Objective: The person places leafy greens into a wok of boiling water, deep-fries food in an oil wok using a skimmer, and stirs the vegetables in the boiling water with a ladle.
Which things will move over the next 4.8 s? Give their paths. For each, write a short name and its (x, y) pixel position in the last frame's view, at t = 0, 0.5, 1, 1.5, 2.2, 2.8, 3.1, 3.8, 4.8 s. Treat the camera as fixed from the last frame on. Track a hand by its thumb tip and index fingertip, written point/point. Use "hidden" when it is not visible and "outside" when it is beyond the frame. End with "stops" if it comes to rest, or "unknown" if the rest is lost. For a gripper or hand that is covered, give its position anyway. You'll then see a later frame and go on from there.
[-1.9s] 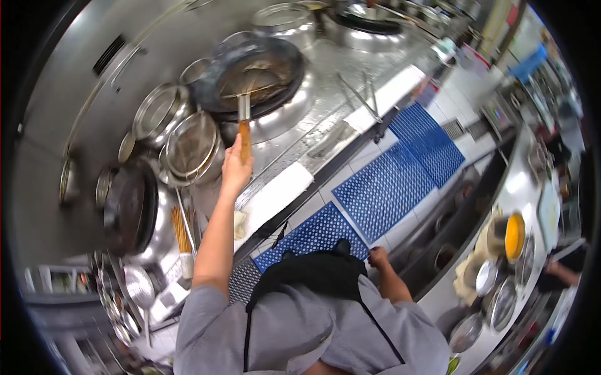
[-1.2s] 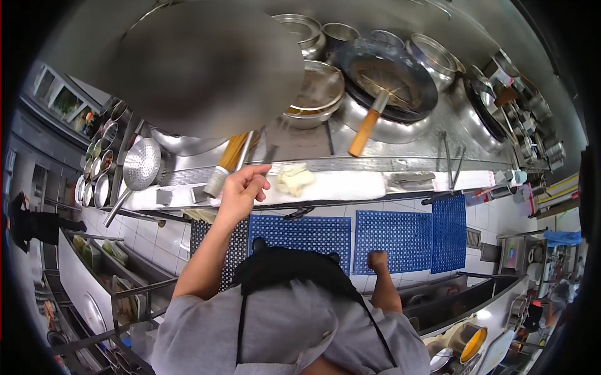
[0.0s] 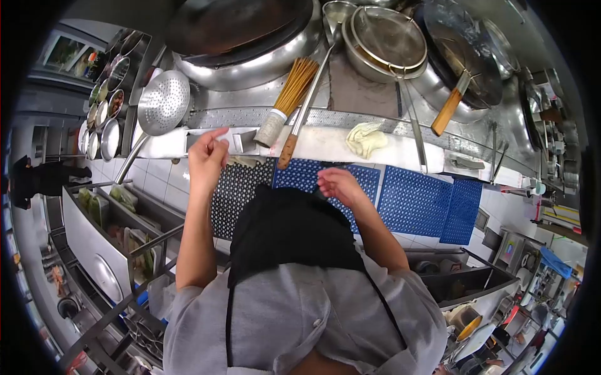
long steel ladle with wooden grip: (313, 92) (313, 92) (313, 92) (313, 92) (320, 67) outside outside (300, 18) outside
left hand: (225, 140)/(228, 129) (185, 87)/(183, 60) (212, 59)/(204, 63) stops
right hand: (326, 170)/(321, 175) (295, 142)/(291, 141) (304, 147)/(301, 144) (293, 152)/(299, 156) (273, 122)/(279, 118) outside outside (275, 47)/(292, 35) outside

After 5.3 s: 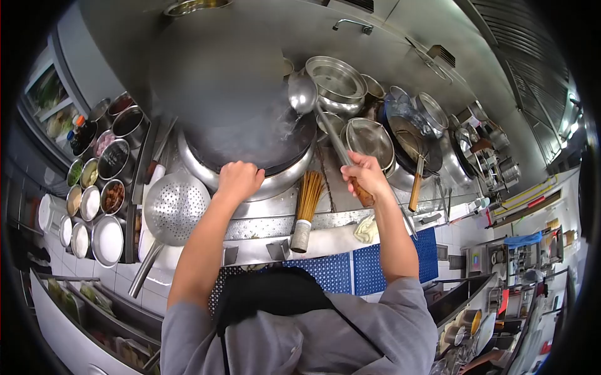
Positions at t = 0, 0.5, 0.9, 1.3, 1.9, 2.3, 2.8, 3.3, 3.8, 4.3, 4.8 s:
long steel ladle with wooden grip: (331, 134) (359, 94) (362, 96) (331, 129) (326, 203) (332, 220) (359, 234) (362, 234) (362, 242) (358, 269) (431, 336)
large dark wok with reddish center: (249, 127) (261, 123) (263, 120) (250, 126) (248, 128) (255, 130) (273, 133) (271, 129) (268, 131) (318, 159) (318, 159)
left hand: (262, 172)/(250, 177) (262, 171)/(249, 177) (263, 171)/(250, 177) (262, 172)/(250, 177) (262, 175)/(250, 176) (264, 174)/(252, 175) (257, 181)/(259, 167) (252, 184)/(253, 167) (262, 178)/(259, 168) (345, 240)/(342, 237) (389, 345)/(384, 341)
right hand: (343, 167)/(343, 152) (356, 108)/(356, 111) (369, 93)/(371, 97) (354, 138)/(341, 141) (318, 250)/(335, 231) (313, 257)/(328, 239) (306, 271)/(325, 254) (309, 269)/(325, 253) (307, 274)/(313, 274) (304, 282)/(306, 281) (401, 344)/(398, 342)

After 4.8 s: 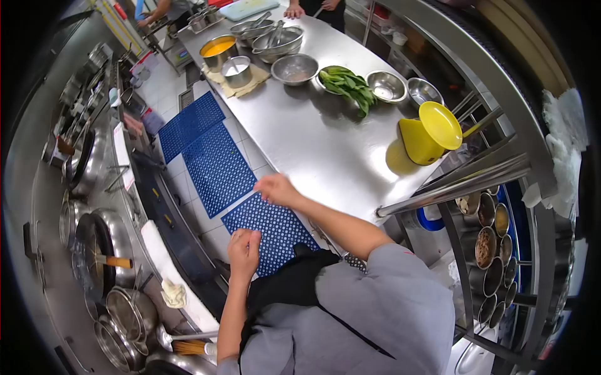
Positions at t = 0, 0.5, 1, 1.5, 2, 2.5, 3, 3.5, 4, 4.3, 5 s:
bunch of leafy greens: (347, 87) (347, 87) (341, 126) (321, 145) (309, 141) (308, 141) (305, 140) (304, 147) (279, 137) (244, 152) (175, 253)
small steel bowl: (335, 82) (337, 82) (323, 126) (315, 159) (310, 161) (301, 160) (311, 159) (307, 159) (288, 156) (258, 168) (195, 245)
left hand: (256, 234)/(255, 240) (303, 194)/(296, 170) (294, 180)/(290, 168) (293, 167)/(292, 171) (299, 175)/(294, 174) (293, 176)/(289, 175) (306, 180)/(298, 182) (301, 177)/(296, 177) (291, 180)/(283, 184) (266, 191)/(261, 197) (213, 272)/(213, 278)
right hand: (258, 186)/(257, 192) (336, 88)/(334, 92) (338, 141)/(338, 140) (342, 149)/(346, 149) (314, 141)/(325, 116) (318, 135)/(328, 110) (303, 157)/(315, 130) (316, 151)/(319, 129) (272, 159)/(295, 127) (249, 157)/(254, 127) (182, 264)/(168, 220)

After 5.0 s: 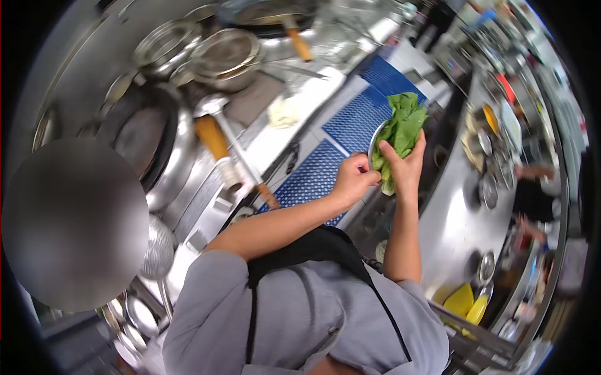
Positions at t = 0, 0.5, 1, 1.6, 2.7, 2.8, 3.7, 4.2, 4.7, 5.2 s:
bunch of leafy greens: (398, 139) (170, 163) (140, 235) (145, 233) (143, 239) stops
small steel bowl: (387, 150) (172, 192) (128, 264) (111, 283) (174, 210) (197, 202) (455, 181) (492, 260) stops
left hand: (378, 176)/(372, 177) (191, 223)/(186, 229) (144, 279)/(145, 286) (128, 297)/(132, 304) (154, 227)/(153, 231) (168, 214)/(170, 221) (309, 147)/(328, 151) (336, 138)/(348, 144) (357, 163)/(357, 141) (229, 225)/(238, 220)
right hand: (383, 143)/(417, 127) (159, 195)/(161, 155) (136, 251)/(132, 230) (135, 231)/(131, 218) (191, 206)/(197, 206) (215, 205)/(217, 204) (453, 203)/(452, 203) (493, 257)/(490, 257) (443, 195)/(439, 189) (299, 172)/(292, 164)

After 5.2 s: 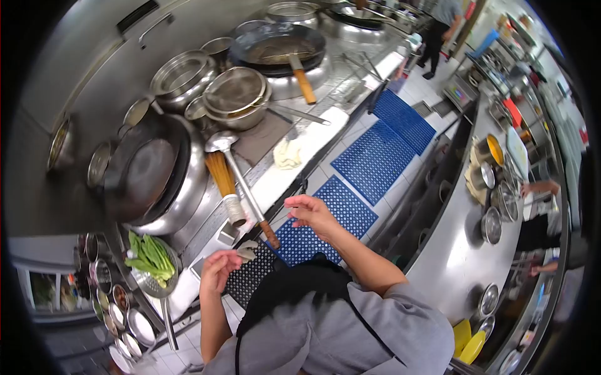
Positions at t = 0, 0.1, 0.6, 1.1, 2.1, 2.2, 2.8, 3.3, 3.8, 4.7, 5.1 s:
wire skimmer with wooden handle: (295, 63) (295, 63) (295, 63) (295, 63) (295, 63) (295, 63) (298, 56) (301, 48) (300, 36) (302, 39) (297, 59)
pale yellow cloth: (286, 155) (286, 155) (286, 155) (286, 155) (286, 155) (286, 155) (293, 147) (279, 174) (293, 181) (273, 201) (285, 183)
left hand: (226, 256)/(236, 252) (225, 269)/(233, 268) (238, 269)/(239, 267) (241, 261)/(245, 261) (265, 210)/(259, 204) (285, 182)/(269, 166) (298, 157)/(281, 140) (278, 167)/(277, 160) (291, 170)/(293, 169) (273, 190)/(271, 186) (283, 170)/(283, 172)
right hand: (292, 214)/(287, 206) (271, 220)/(265, 216) (235, 267)/(236, 261) (241, 269)/(250, 268) (346, 164)/(347, 166) (351, 140)/(351, 141) (307, 85)/(312, 69) (308, 52)/(308, 52) (325, 56)/(317, 49) (320, 70)/(319, 52) (328, 84)/(329, 78)

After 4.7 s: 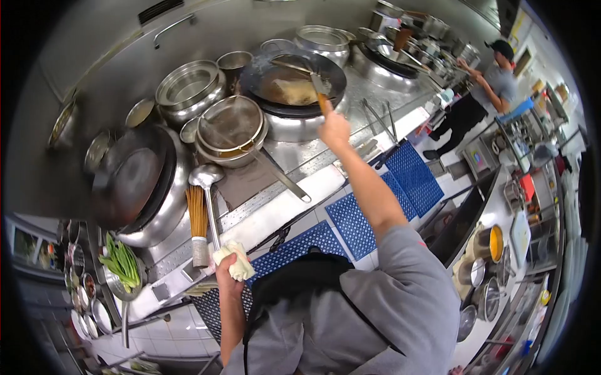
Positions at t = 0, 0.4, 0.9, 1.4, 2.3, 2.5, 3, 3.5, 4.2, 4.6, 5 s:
wire skimmer with wooden handle: (316, 81) (305, 104) (305, 104) (305, 104) (305, 104) (305, 104) (326, 73) (298, 89) (291, 79) (302, 80) (294, 70)
pale yellow cloth: (234, 262) (251, 247) (256, 211) (272, 218) (229, 243) (221, 257) (200, 268) (204, 255) (205, 257) (204, 260) (200, 266)
left hand: (233, 255)/(236, 246) (248, 237)/(252, 234) (260, 197)/(255, 198) (283, 204)/(268, 205) (234, 239)/(226, 229) (227, 256)/(220, 242) (198, 266)/(195, 254) (205, 253)/(201, 242) (204, 254)/(204, 242) (203, 257)/(203, 246) (198, 261)/(196, 251)
right hand: (324, 126)/(329, 102) (328, 145)/(331, 136) (360, 178)/(365, 169) (359, 180)/(359, 169) (354, 168)/(347, 177) (310, 139)/(321, 130) (325, 102)/(331, 98) (303, 106)/(303, 105) (307, 115)/(305, 107) (317, 111)/(314, 106) (309, 104)/(304, 95)

